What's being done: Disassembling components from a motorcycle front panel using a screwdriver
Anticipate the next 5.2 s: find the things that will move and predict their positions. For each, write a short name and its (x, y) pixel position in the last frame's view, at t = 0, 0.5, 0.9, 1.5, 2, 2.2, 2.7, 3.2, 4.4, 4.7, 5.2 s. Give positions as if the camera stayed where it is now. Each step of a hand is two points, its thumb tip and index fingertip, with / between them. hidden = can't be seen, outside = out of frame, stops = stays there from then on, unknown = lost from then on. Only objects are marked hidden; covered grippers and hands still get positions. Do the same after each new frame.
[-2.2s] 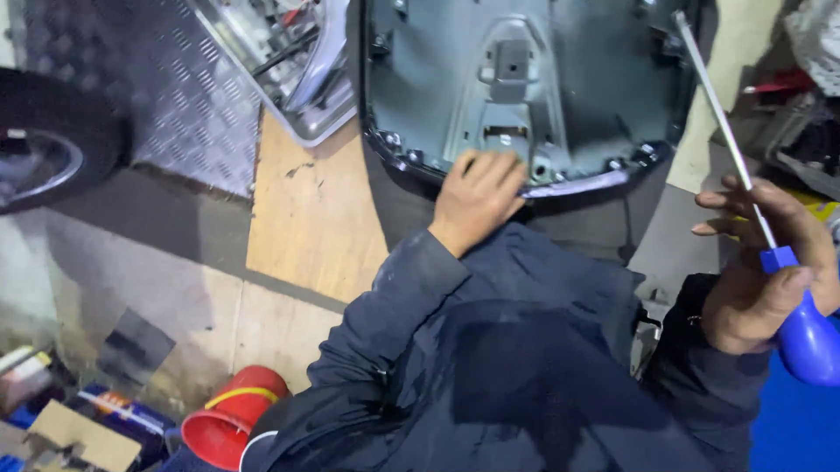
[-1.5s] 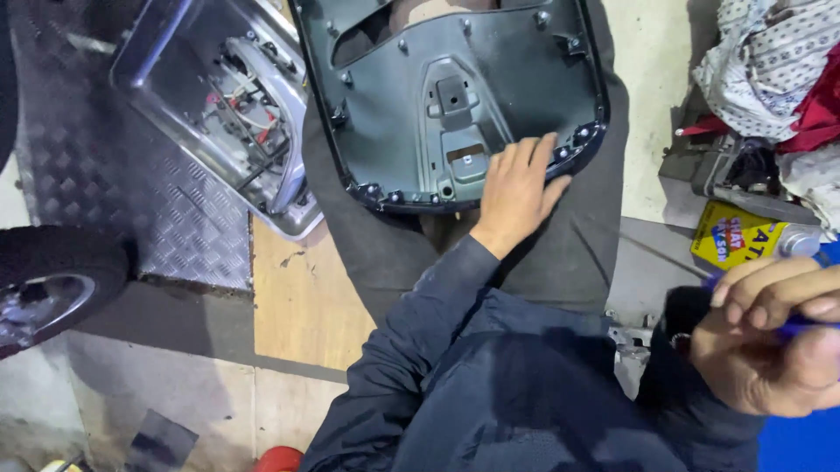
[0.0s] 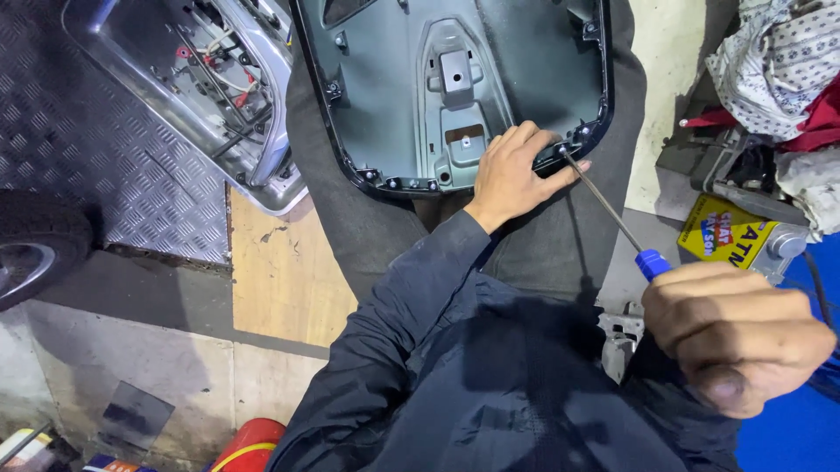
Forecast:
blue-handled screwdriver: (651, 264) (632, 263) (663, 250) (629, 261) (628, 246) (624, 257) (628, 245) (660, 219) (640, 259) (639, 255) (667, 249)
left hand: (584, 170)/(558, 144) (565, 168)/(556, 140) (565, 167)/(554, 140) (562, 169)/(559, 135) (574, 196)/(598, 180) (581, 194)/(592, 183) (582, 190)/(602, 173) (585, 181)/(593, 166) (576, 183)/(587, 166) (570, 173)/(588, 157) (566, 153)/(567, 136)
right hand: (708, 383)/(692, 373) (650, 368)/(657, 360) (768, 352)/(763, 299) (679, 385)/(634, 355) (665, 295)/(654, 302) (783, 347)/(630, 324) (737, 347)/(656, 298) (596, 211)/(623, 188) (591, 200)/(596, 190) (597, 204)/(595, 178) (609, 196)/(618, 175)

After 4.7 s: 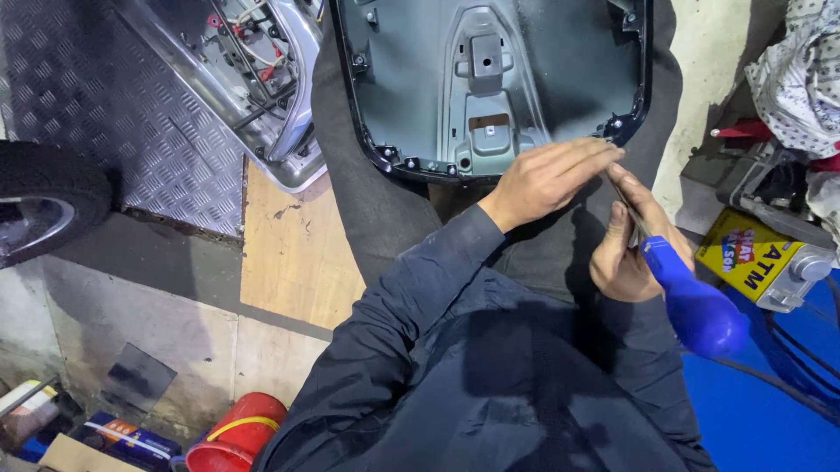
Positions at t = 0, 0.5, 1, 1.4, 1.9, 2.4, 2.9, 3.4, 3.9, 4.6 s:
blue-handled screwdriver: (660, 257) (692, 251) (726, 283) (731, 288) (680, 284) (545, 261) (530, 267) (483, 270) (439, 257) (427, 279)
black motorcycle front panel with gray interior: (488, 47) (488, 47) (488, 47) (488, 47) (488, 47) (483, 55) (477, 59) (472, 56) (474, 51) (473, 44)
left hand: (596, 168)/(617, 153) (593, 150)/(596, 132) (600, 148)/(596, 137) (500, 117)/(504, 107) (422, 141)/(423, 120) (454, 174)/(441, 151) (455, 175)/(442, 153) (465, 180)/(463, 167) (447, 178)/(441, 158) (442, 180)/(442, 156)
right hand: (623, 200)/(623, 174) (636, 192)/(648, 171) (660, 213)/(676, 204) (666, 216)/(679, 210) (608, 224)/(608, 212) (484, 214)/(477, 211) (470, 218)/(468, 215) (428, 220)/(436, 213) (476, 344)/(453, 315) (419, 372)/(436, 364)

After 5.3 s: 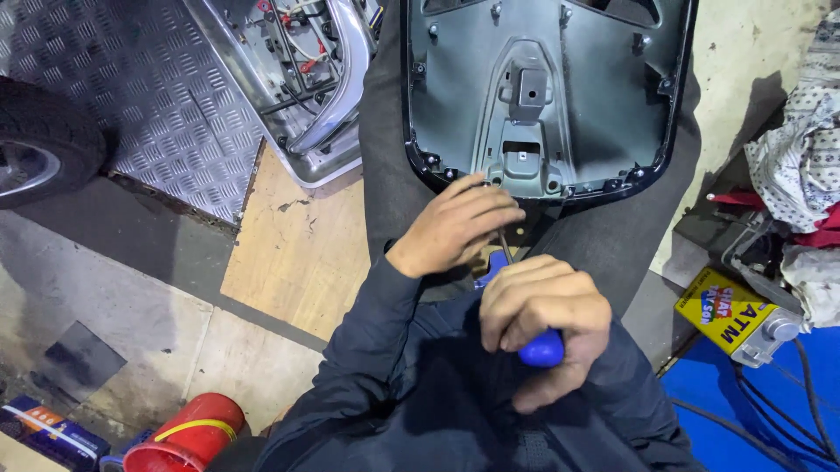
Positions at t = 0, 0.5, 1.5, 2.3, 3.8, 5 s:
blue-handled screwdriver: (517, 282) (518, 282) (529, 285) (505, 289) (575, 304) (593, 266)
left hand: (503, 236)/(522, 213) (497, 260)/(526, 241) (505, 232)/(503, 226) (500, 226)/(500, 215) (493, 194)/(490, 183) (463, 202)/(448, 147)
right hand: (513, 412)/(513, 349) (569, 366)/(491, 358) (514, 266)/(501, 246) (492, 264)/(483, 243) (534, 254)/(537, 237) (688, 336)/(676, 314)

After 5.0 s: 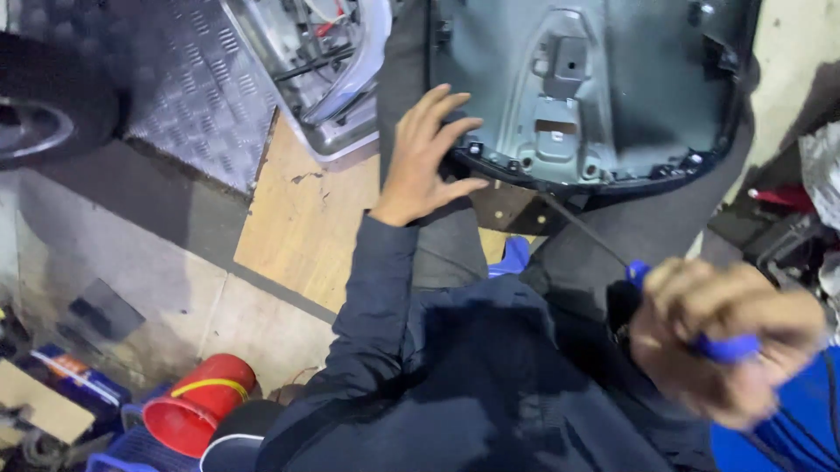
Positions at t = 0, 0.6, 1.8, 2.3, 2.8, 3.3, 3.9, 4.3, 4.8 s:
blue-handled screwdriver: (638, 273) (553, 274) (472, 286) (479, 264) (483, 269) (504, 261) (485, 259) (484, 268) (496, 270)
black motorcycle front panel with gray interior: (580, 52) (566, 49) (583, 47) (583, 42) (569, 35) stops
left hand: (492, 185)/(480, 123) (491, 164)/(480, 129) (479, 169)/(483, 137) (479, 163)/(484, 138) (476, 236)/(505, 224) (495, 238)/(500, 207) (472, 200)/(489, 174) (478, 191)/(492, 166) (483, 183)/(480, 163)
right hand: (746, 366)/(731, 335) (632, 393)/(615, 376) (431, 426)/(483, 394) (552, 385)/(484, 363) (451, 354)/(425, 358) (466, 237)/(477, 222) (458, 234)/(449, 223) (458, 239)/(447, 215) (465, 225)/(455, 209)

